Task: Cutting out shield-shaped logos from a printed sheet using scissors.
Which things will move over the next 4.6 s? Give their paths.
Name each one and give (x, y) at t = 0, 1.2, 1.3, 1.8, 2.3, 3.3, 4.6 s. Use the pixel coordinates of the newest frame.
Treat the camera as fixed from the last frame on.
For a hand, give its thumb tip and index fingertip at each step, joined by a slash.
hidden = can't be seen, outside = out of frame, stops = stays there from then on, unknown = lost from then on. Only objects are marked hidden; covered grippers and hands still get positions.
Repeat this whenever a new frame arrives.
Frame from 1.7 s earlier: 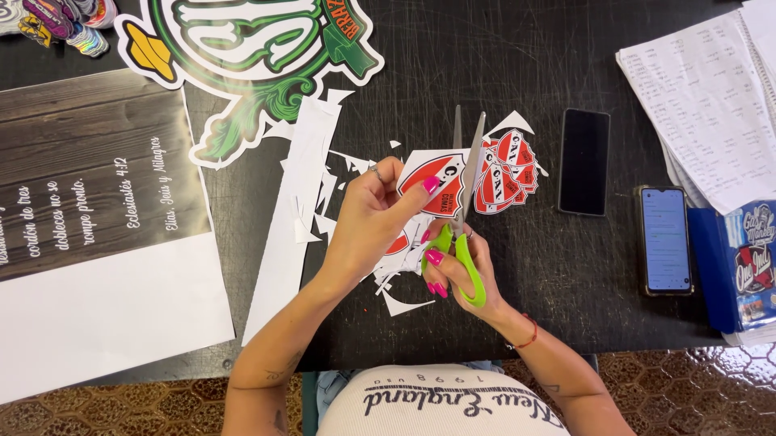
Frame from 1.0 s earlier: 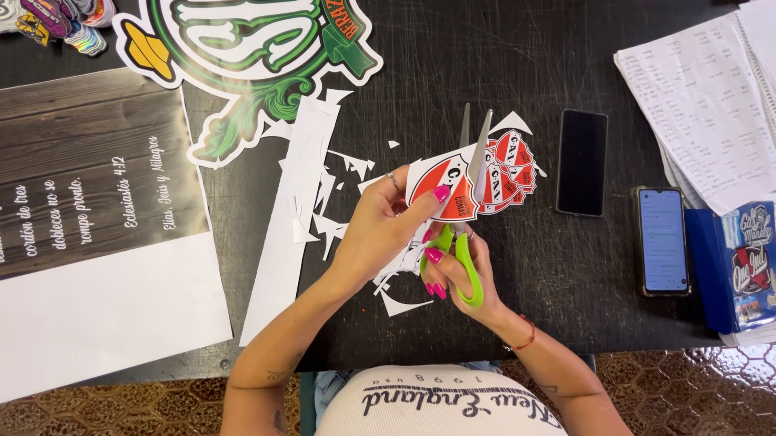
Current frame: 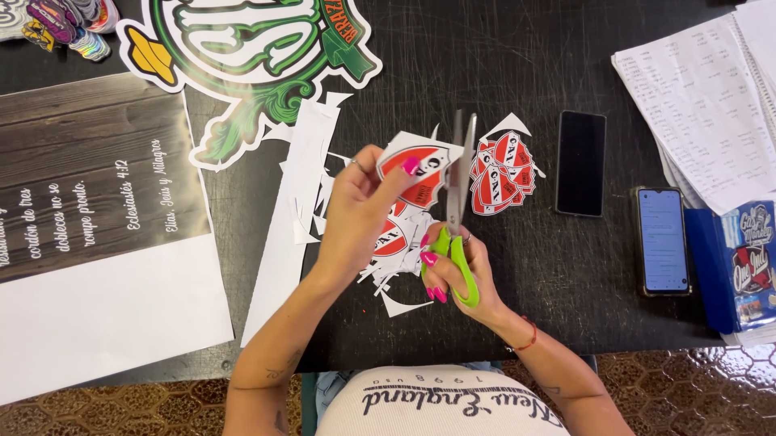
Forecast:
green-handled scissors: (453, 230) (451, 228) (451, 228) (456, 228) (459, 225) (510, 190) (444, 220)
red and white shield logo cutout: (417, 172) (415, 191) (415, 191) (423, 194) (431, 196) (418, 204) (395, 169)
left hand: (423, 173)/(416, 176) (414, 190)/(408, 191) (415, 189)/(409, 190) (421, 194)/(415, 196) (429, 198)/(425, 202) (429, 214)/(428, 201) (406, 172)/(399, 172)
right hand: (426, 255)/(424, 245) (429, 263)/(418, 241) (428, 263)/(418, 241) (431, 262)/(423, 241) (433, 256)/(427, 240) (458, 219)/(462, 194) (427, 258)/(420, 224)

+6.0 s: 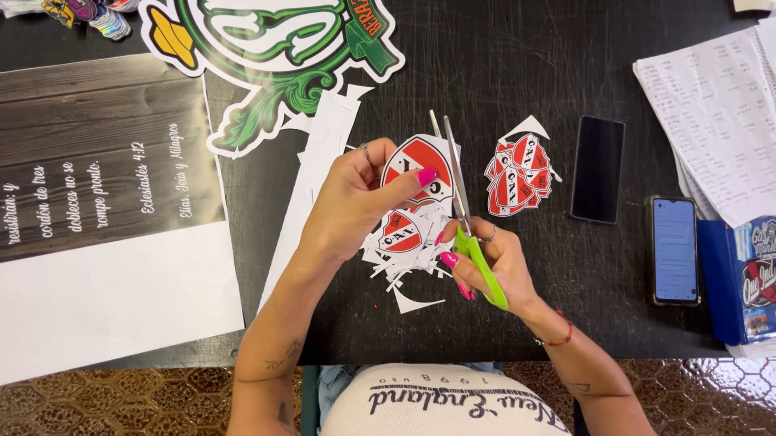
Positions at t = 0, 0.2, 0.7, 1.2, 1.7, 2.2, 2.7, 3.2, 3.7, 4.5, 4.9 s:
green-handled scissors: (464, 228) (465, 232) (466, 236) (484, 218) (479, 220) (475, 225) (471, 233) (468, 237) (527, 178) (542, 209) (474, 175)
red and white shield logo cutout: (418, 171) (416, 174) (410, 180) (453, 185) (442, 189) (434, 192) (422, 199) (415, 203) (442, 208) (515, 200) (514, 182)
red and white shield logo cutout: (399, 233) (399, 233) (399, 233) (399, 233) (399, 233) (399, 233) (399, 233) (399, 233) (399, 233) (402, 227) (429, 202)
left hand: (433, 179)/(421, 181) (431, 188)/(417, 188) (427, 193)/(410, 197) (458, 187)/(450, 192) (447, 192)/(439, 198) (437, 198)/(428, 204) (425, 201)/(416, 204) (414, 207)/(406, 210) (435, 207)/(426, 203) (391, 223)/(391, 207) (420, 213)/(393, 149)
right hand: (451, 260)/(445, 243) (452, 263)/(447, 247) (454, 266)/(450, 253) (454, 250)/(455, 229) (454, 253)/(457, 233) (453, 256)/(451, 241) (451, 262)/(447, 247) (450, 266)/(447, 253) (466, 212)/(489, 176) (507, 218)/(532, 193) (451, 204)/(475, 172)

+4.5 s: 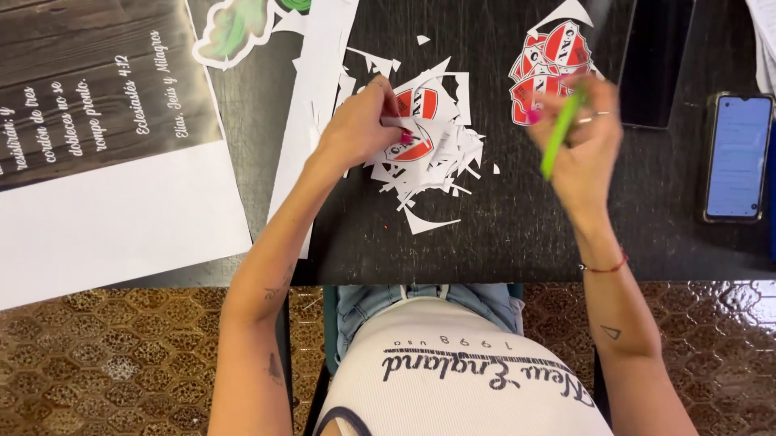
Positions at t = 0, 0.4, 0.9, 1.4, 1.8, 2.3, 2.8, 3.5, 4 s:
green-handled scissors: (572, 103) (490, 67) (492, 98) (471, 107) (471, 106) (469, 110) (472, 118) (472, 139) (472, 148)
red and white shield logo cutout: (540, 97) (537, 81) stops
red and white shield logo cutout: (409, 143) (437, 104) (430, 17) (428, 13) (425, 16) (420, 23) (416, 23) (408, 40) (409, 52)
left hand: (397, 138)/(395, 119) (423, 113)/(390, 35) (439, 31)/(422, 33) (431, 26)/(419, 30) (431, 27)/(420, 34) (424, 40)/(407, 48) (424, 37)/(403, 48) (419, 63)/(395, 67) (416, 73)/(390, 75)
right hand: (530, 119)/(562, 84) (462, 106)/(492, 64) (463, 148)/(458, 105) (439, 152)/(445, 112) (440, 148)/(443, 112) (439, 149)/(436, 121) (442, 156)/(439, 136) (445, 172)/(443, 158) (447, 181)/(443, 168)

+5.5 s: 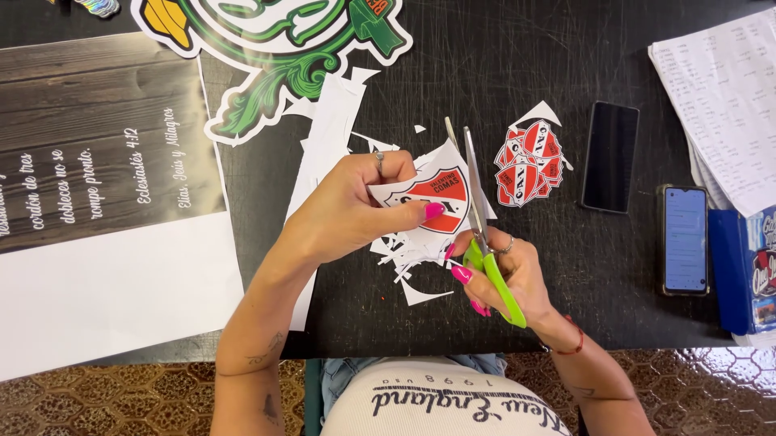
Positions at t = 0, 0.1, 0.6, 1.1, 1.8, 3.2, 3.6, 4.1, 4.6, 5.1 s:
green-handled scissors: (479, 240) (479, 240) (480, 241) (480, 242) (488, 239) (485, 227) (492, 229) (500, 223) (481, 228) (473, 231)
red and white shield logo cutout: (434, 201) (433, 201) (428, 206) (423, 209) (451, 124) (464, 152) (472, 154) (483, 158) (456, 143) (443, 170)
left hand: (421, 215)/(406, 212) (418, 216)/(404, 213) (419, 217)/(401, 214) (414, 220)/(397, 215) (431, 144)/(421, 151) (447, 168)/(429, 175) (454, 174)/(439, 176) (476, 186)/(470, 168) (441, 157)/(431, 158) (425, 181)/(410, 181)
right hand: (461, 273)/(455, 256) (462, 274)/(456, 258) (465, 278)/(459, 260) (466, 277)/(461, 265) (455, 274)/(451, 251) (458, 267)/(448, 242) (459, 261)/(452, 239) (466, 254)/(458, 236) (450, 266)/(444, 241) (455, 280)/(444, 244)

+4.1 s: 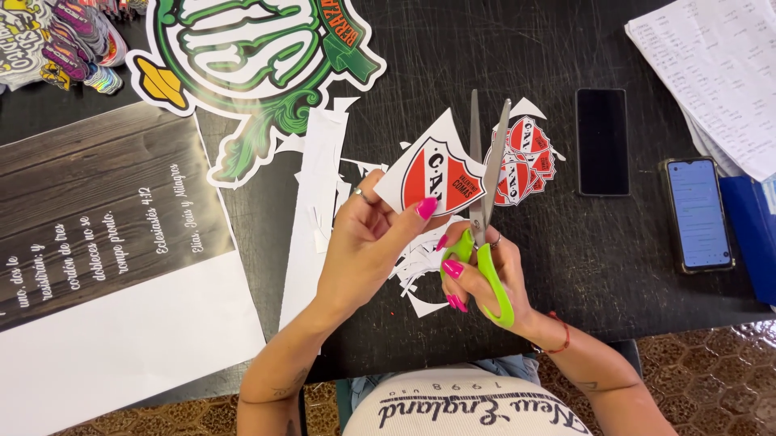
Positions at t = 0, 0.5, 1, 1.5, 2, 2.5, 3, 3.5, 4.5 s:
green-handled scissors: (480, 230) (464, 238) (457, 241) (456, 249) (455, 249) (455, 249) (455, 248) (455, 249) (465, 248)
red and white shield logo cutout: (439, 177) (413, 166) (406, 192) (397, 201) (393, 204) (394, 204) (394, 203) (394, 203) (418, 195)
left hand: (435, 204)/(430, 187) (400, 181)/(393, 183) (391, 205)/(378, 207) (377, 206)/(348, 216) (374, 210)/(340, 223) (374, 210)/(344, 225) (374, 208)/(345, 223) (374, 207)/(343, 224) (401, 212)/(394, 214)
right hand: (451, 265)/(443, 248) (438, 278)/(431, 255) (444, 291)/(432, 256) (438, 292)/(435, 265) (437, 292)/(435, 264) (438, 291)/(434, 261) (438, 291)/(432, 261) (440, 289)/(436, 263) (437, 282)/(438, 266)

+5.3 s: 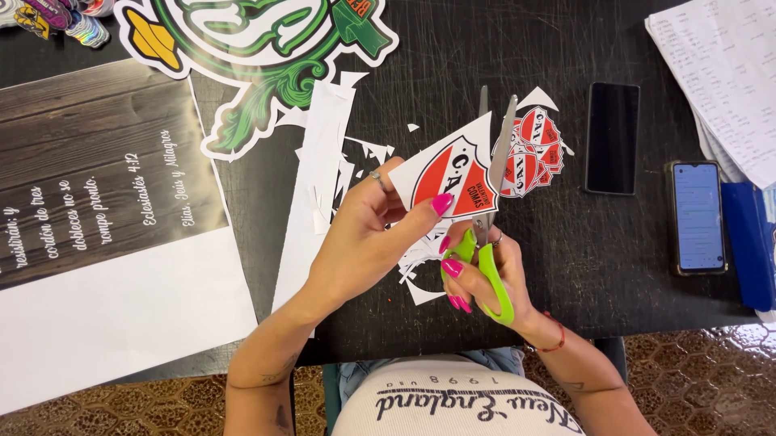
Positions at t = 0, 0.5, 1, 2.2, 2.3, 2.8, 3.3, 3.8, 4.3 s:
red and white shield logo cutout: (453, 179) (434, 167) (432, 187) (439, 191) (441, 191) (447, 192) (455, 193) (464, 193) (463, 182)
left hand: (442, 204)/(449, 188) (418, 180)/(405, 185) (408, 191)/(380, 199) (417, 196)/(387, 203) (419, 198)/(390, 205) (428, 207)/(401, 214) (439, 210)/(456, 187) (454, 219)/(465, 215) (459, 200)/(456, 198)
right hand: (447, 261)/(452, 251) (443, 273)/(446, 257) (439, 280)/(439, 251) (438, 272)/(439, 256) (439, 270)/(440, 256) (444, 266)/(444, 254) (445, 260)/(447, 248) stops

